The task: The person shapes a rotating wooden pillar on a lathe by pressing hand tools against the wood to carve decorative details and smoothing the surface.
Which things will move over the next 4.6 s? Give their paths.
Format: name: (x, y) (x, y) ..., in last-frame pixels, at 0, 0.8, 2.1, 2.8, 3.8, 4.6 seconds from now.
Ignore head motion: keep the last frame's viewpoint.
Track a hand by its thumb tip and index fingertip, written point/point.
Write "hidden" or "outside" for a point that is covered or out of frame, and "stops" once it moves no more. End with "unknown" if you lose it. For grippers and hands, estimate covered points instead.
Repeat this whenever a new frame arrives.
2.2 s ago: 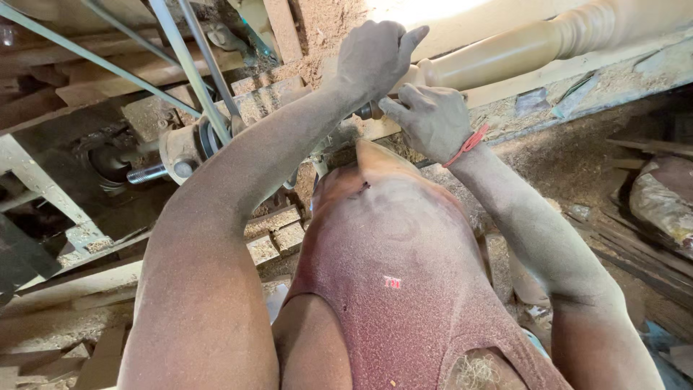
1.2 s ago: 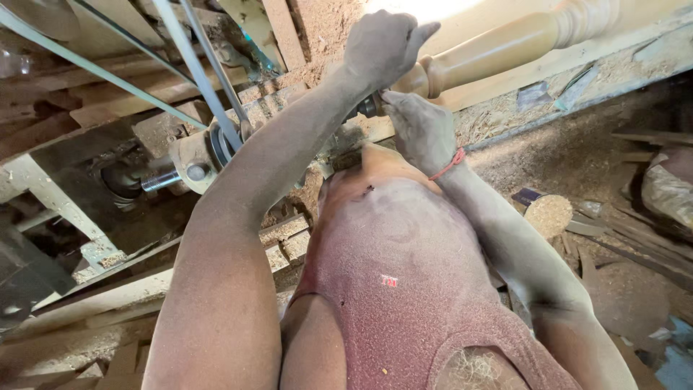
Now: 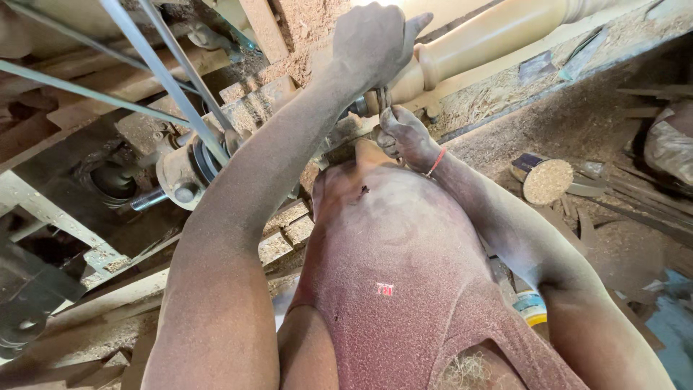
metal turning chisel: (382, 97) (376, 96) (365, 102) (371, 99) (377, 102) (389, 83)
left hand: (427, 20)/(392, 41) (420, 16)/(383, 43) (404, 18)/(372, 41) (399, 19)/(371, 48) (396, 20)/(379, 64) outside/(395, 30)
right hand: (382, 107)/(375, 121) (375, 106)/(372, 130) (367, 115)/(363, 118) (380, 109)/(387, 110) (390, 112)/(389, 111) (394, 96)/(392, 106)

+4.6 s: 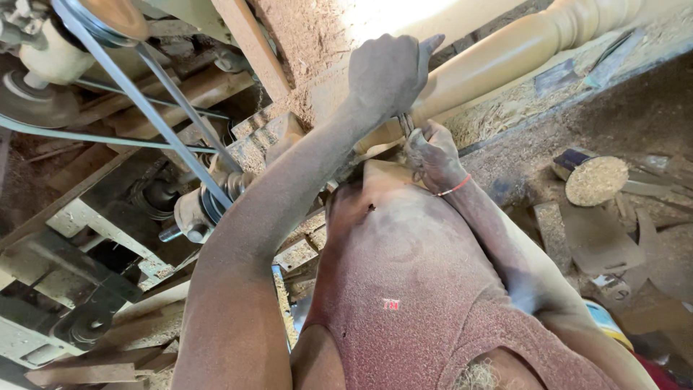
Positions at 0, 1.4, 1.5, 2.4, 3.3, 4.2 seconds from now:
metal turning chisel: (406, 122) (405, 119) (403, 120) (401, 114) (406, 102) (402, 103)
left hand: (438, 42)/(408, 75) (439, 32)/(410, 68) (438, 35)/(409, 70) (433, 29)/(400, 68) (426, 58)/(409, 48) (405, 57)/(391, 58)
right hand: (413, 130)/(411, 139) (416, 130)/(422, 131) (413, 130)/(422, 131) (404, 127)/(416, 125) (420, 130)/(414, 105) (430, 131)/(406, 99)

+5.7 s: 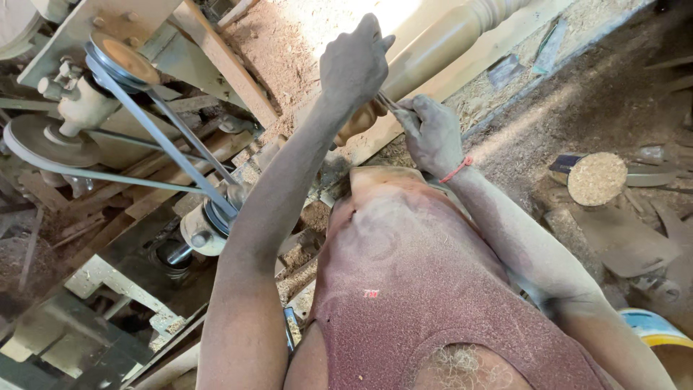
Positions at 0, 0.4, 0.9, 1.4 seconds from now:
left hand: (392, 35)/(372, 50) (393, 44)/(378, 40) (394, 46)/(384, 44) (406, 40)/(391, 45)
right hand: (397, 110)/(401, 109) (398, 104)/(398, 120) stops

